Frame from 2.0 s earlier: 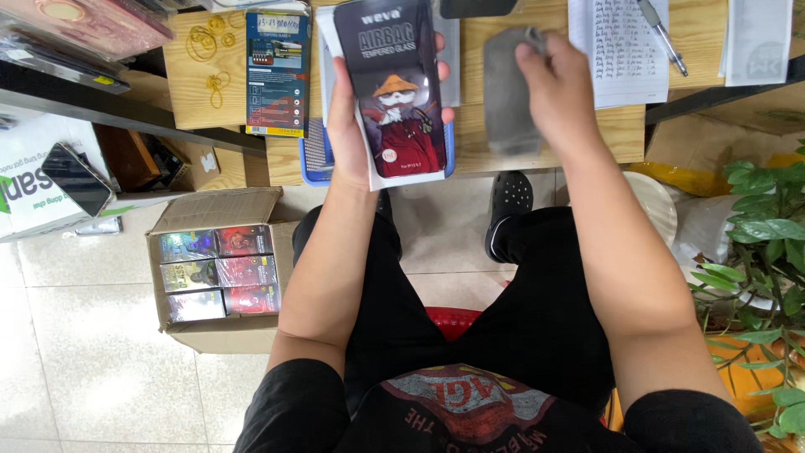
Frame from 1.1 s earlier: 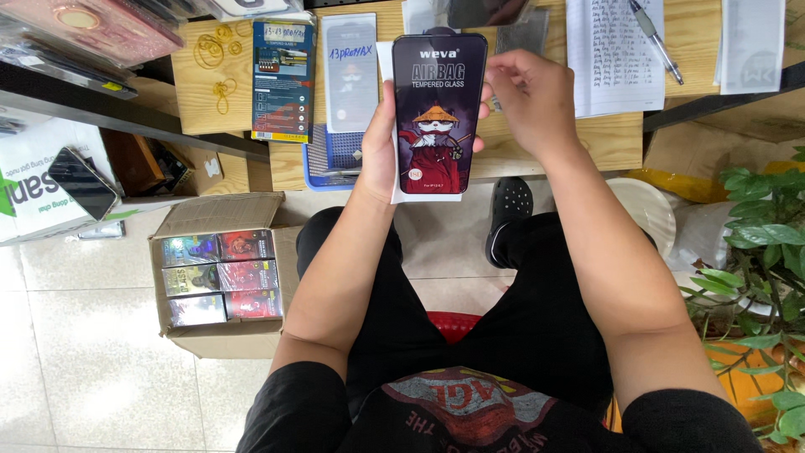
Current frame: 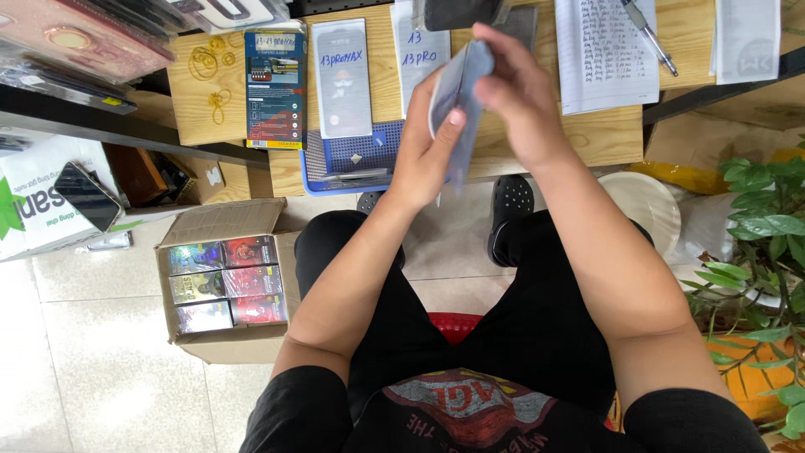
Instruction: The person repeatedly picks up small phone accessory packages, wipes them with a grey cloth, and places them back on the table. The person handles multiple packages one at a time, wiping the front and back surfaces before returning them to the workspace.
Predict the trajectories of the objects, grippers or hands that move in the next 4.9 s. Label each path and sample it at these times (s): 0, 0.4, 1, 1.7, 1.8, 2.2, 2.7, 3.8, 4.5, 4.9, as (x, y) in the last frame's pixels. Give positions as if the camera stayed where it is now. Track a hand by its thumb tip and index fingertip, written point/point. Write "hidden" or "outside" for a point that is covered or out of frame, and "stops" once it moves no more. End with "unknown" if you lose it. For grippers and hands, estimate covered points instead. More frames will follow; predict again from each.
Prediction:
Weva tempered glass screen protector: (468, 111) (540, 109) (573, 48) (522, 59) (488, 72) (456, 140) (425, 89) (441, 74) (430, 79) (451, 75)
white sleeve marked 13 Pro Max: (444, 103) (417, 96) (442, 92) (462, 104) (462, 100) (456, 137) (423, 86) (441, 72) (427, 79) (451, 75)
left hand: (456, 114)/(451, 67) (402, 82)/(426, 89) (442, 100)/(440, 89) (462, 113)/(464, 97) (460, 111)/(464, 100) (460, 106)/(460, 101) (390, 78)/(366, 66) (404, 81)/(396, 68) (384, 76)/(357, 35) (431, 86)/(403, 72)
right hand: (479, 83)/(479, 31) (614, 53)/(520, 14) (677, 7)/outside (542, 41)/(577, 3) (524, 62)/(530, 5) (470, 95)/(459, 77) (460, 130)/(456, 113) (482, 70)/(497, 65) (450, 132)/(475, 41) (473, 77)/(491, 64)

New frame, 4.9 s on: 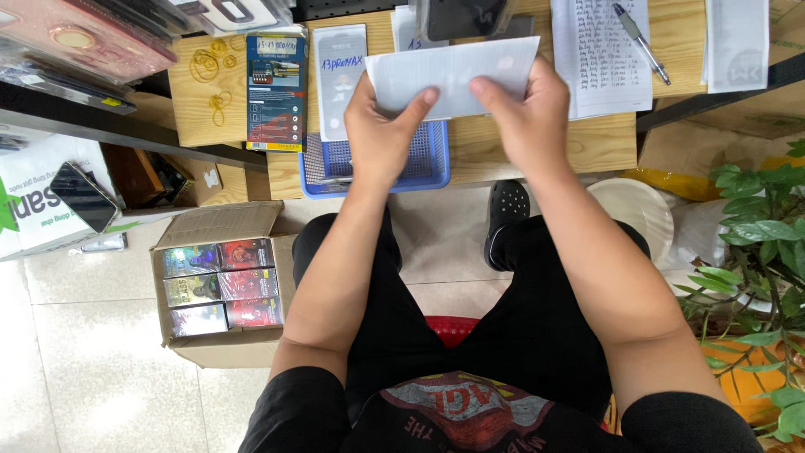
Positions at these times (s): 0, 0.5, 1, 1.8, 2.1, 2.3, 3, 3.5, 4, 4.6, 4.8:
Weva tempered glass screen protector: (453, 79) (457, 79) (440, 64) (419, 71) (431, 68) stops
white sleeve marked 13 Pro Max: (453, 79) (456, 79) (440, 63) (423, 65) stops
Weva tempered glass screen protector: (338, 83) (338, 83) (338, 83) (338, 83) (338, 83) (338, 83) (344, 76) (384, 103) (445, 143) (461, 173) (490, 149)
white sleeve marked 13 Pro Max: (338, 81) (338, 81) (338, 81) (338, 81) (338, 81) (338, 81) (344, 73) (382, 100) (449, 143) (458, 195) (486, 175)
left hand: (432, 91)/(405, 77) (420, 87)/(404, 85) (377, 75)/(346, 52) (370, 101)/(333, 72) (368, 114)/(324, 78) (371, 115)/(318, 72) (347, 96)/(335, 86) (378, 102)/(377, 86) (331, 90)/(437, 87) (382, 103)/(454, 105) (444, 124)/(497, 137)
right hand: (474, 83)/(491, 70) (470, 81)/(499, 68) (470, 91)/(461, 70) (423, 125)/(425, 88) (423, 131)/(423, 94) (423, 133)/(424, 101) (420, 142)/(422, 113) (411, 132)/(411, 137) (405, 148)/(401, 154) (493, 92)/(476, 90) (526, 80)/(512, 78)

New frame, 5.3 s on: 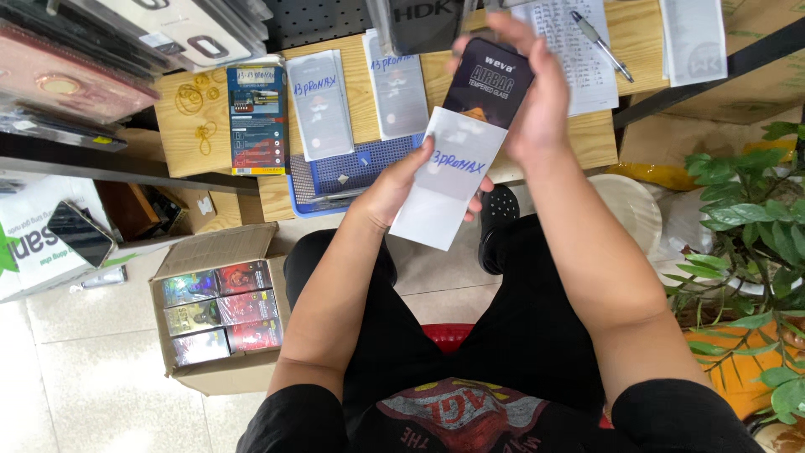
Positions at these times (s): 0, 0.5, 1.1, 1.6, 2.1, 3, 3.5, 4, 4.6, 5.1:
Weva tempered glass screen protector: (478, 111) (519, 93) (422, 147) (415, 141) (376, 125) (409, 139) (376, 122) (396, 132) (419, 146) (412, 141)
white sleeve marked 13 Pro Max: (448, 179) (415, 179) (419, 223) (414, 218) (379, 205) (391, 212) (383, 201) (386, 210) (390, 101) (390, 213)
left hand: (430, 141)/(487, 159) (413, 143)/(453, 168) (384, 118)/(453, 133) (379, 114)/(433, 119) (334, 102)/(397, 92) (374, 113)/(417, 112) (330, 93)/(397, 94) (359, 101)/(416, 96) (386, 117)/(437, 115) (375, 112)/(425, 105)
right hand: (534, 42)/(489, 24) (616, 18)/(540, 7) (473, 92)/(423, 66) (453, 132)/(427, 65) (393, 200)/(364, 143) (423, 158)/(399, 92) (391, 216)/(361, 157) (401, 189)/(369, 135) (428, 142)/(418, 64) (426, 134)/(417, 63)

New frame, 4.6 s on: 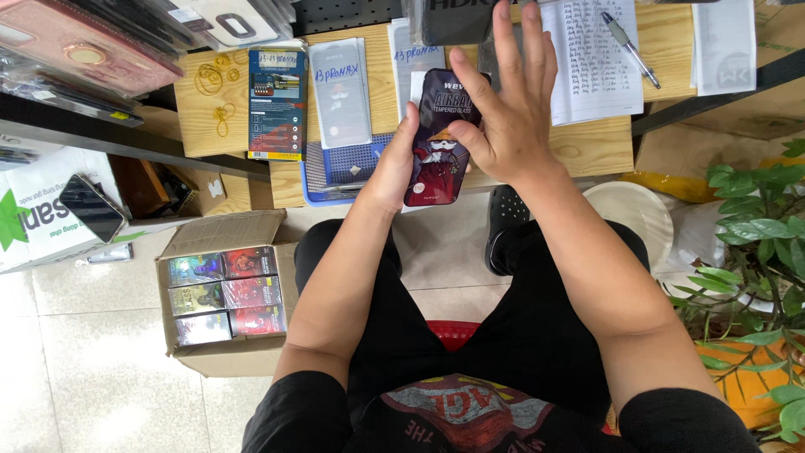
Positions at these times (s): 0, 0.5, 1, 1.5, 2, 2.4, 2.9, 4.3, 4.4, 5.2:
Weva tempered glass screen protector: (443, 138) (436, 133) (425, 127) (369, 97) (370, 97) (409, 117) (418, 123) (375, 96) (380, 97) (369, 98)
white sleeve marked 13 Pro Max: (416, 91) (408, 205) (408, 203) (379, 183) (378, 183) (444, 180) (453, 171) (394, 154) stops
left hand: (413, 106)/(463, 108) (401, 100)/(451, 97) (386, 95)/(446, 94) (318, 74)/(393, 64) (320, 74)/(393, 61) (370, 82)/(437, 80) (390, 85)/(445, 89) (321, 77)/(336, 51) (328, 78)/(336, 51) (315, 75)/(337, 42)
right hand: (456, 134)/(452, 53) (454, 126)/(450, 53) (460, 130)/(455, 56) (399, 206)/(373, 152) (387, 219)/(366, 175) (441, 141)/(447, 68) (458, 151)/(449, 65) (429, 197)/(404, 136) (428, 206)/(400, 145) (451, 186)/(425, 127)

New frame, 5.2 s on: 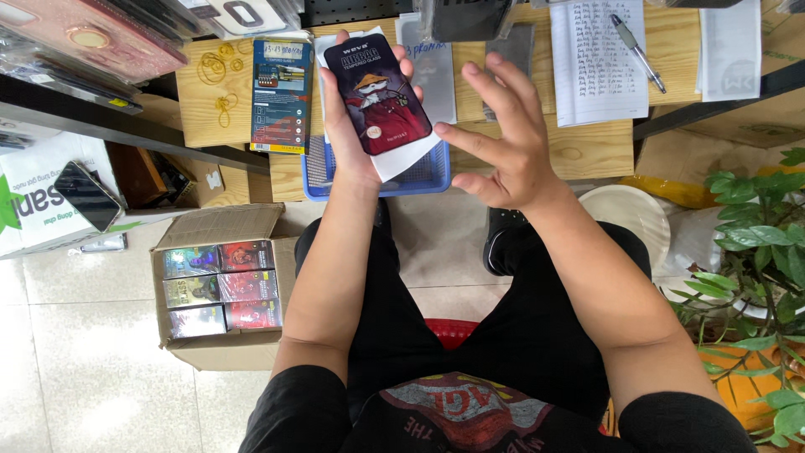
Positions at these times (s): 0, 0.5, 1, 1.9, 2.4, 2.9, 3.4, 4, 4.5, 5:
Weva tempered glass screen protector: (377, 94) (400, 103) (448, 129) (471, 130) (475, 125) (514, 120) (505, 122) (497, 127) stops
white sleeve marked 13 Pro Max: (400, 157) (390, 154) (428, 150) (456, 117) (438, 106) (432, 122) (439, 121) (434, 117) (431, 113) (432, 130)
left hand: (323, 69)/(347, 36) (355, 69)/(362, 31) (420, 100)/(445, 51) (478, 162)/(453, 63) (473, 148)/(437, 58) (451, 117)/(464, 91) (459, 117)/(458, 98) (450, 115)/(448, 121) (448, 108)/(451, 101) (398, 99)/(450, 100)
right hand: (460, 185)/(434, 125) (429, 223)/(397, 173) (462, 165)/(428, 119) (517, 88)/(475, 64) (498, 109)/(485, 43) (581, 60)/(502, 37) (568, 57)/(493, 44) (559, 71)/(485, 53) (553, 59)/(485, 45) (556, 64)/(483, 47)

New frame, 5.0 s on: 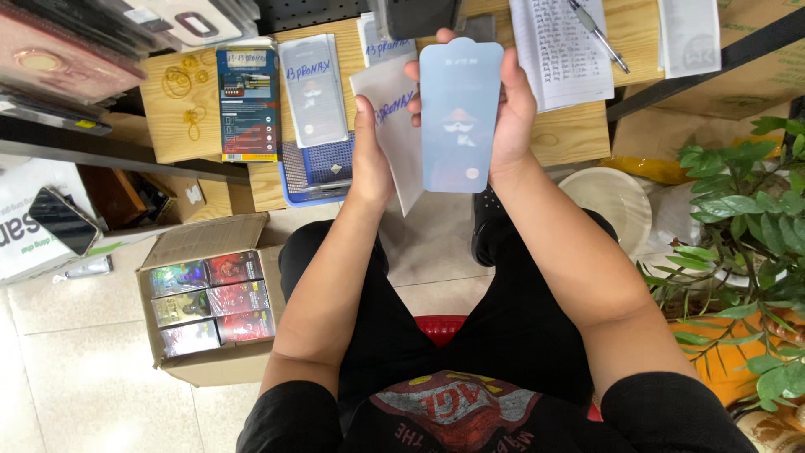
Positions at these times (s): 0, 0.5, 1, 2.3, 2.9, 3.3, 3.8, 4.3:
grey cleaning cloth: (478, 28) (478, 28) (478, 28) (416, 89) (398, 99) (390, 125) (368, 190) (406, 92)
Weva tempered glass screen protector: (458, 117) (432, 99) (405, 118) (421, 146) (413, 166) (394, 119) (340, 101) (415, 147)
white sleeve marked 13 Pro Max: (396, 126) (424, 106) (417, 195) (410, 202) (402, 198) (343, 93) (278, 80) (399, 188)
left hand: (359, 98)/(412, 95) (433, 114)/(426, 63) (361, 92)/(425, 76) (401, 103)/(433, 99) (393, 114)/(420, 95) (358, 102)/(395, 102) (286, 84)/(349, 51) (397, 105)/(428, 91)
right hand: (509, 52)/(439, 40) (436, 84)/(447, 27) (469, 71)/(484, 49) (454, 88)/(437, 70) (423, 126)/(396, 98) (393, 157)/(373, 134) (386, 192)/(363, 191) (425, 97)/(427, 79)

